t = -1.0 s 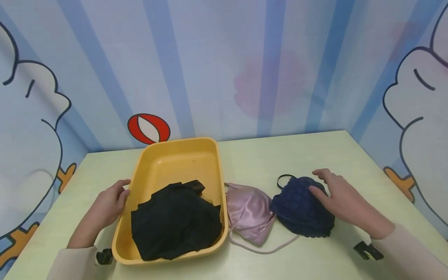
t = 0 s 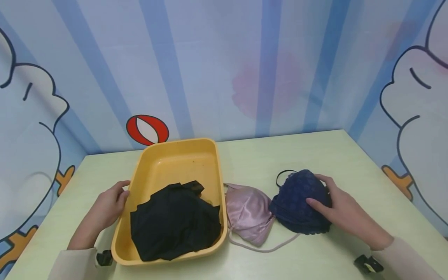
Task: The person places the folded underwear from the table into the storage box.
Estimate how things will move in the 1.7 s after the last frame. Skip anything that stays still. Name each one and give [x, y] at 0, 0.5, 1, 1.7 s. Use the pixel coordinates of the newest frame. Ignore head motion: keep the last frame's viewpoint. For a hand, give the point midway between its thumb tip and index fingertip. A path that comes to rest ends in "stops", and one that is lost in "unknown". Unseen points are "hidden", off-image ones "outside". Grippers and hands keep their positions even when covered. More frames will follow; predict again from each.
navy blue lace bra: [302, 203] [307, 185] [317, 162] [280, 127]
right hand: [304, 183] [309, 176] [317, 160] [287, 130]

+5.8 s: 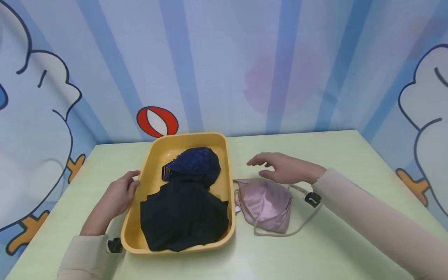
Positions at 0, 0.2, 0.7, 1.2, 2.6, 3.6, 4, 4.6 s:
pink satin bra: [265, 205] [265, 205] [265, 205] [263, 207] [255, 213] [254, 203] [261, 170] [250, 112]
right hand: [250, 166] [260, 174] [268, 187] [262, 190] [249, 197] [248, 190] [260, 167] [253, 117]

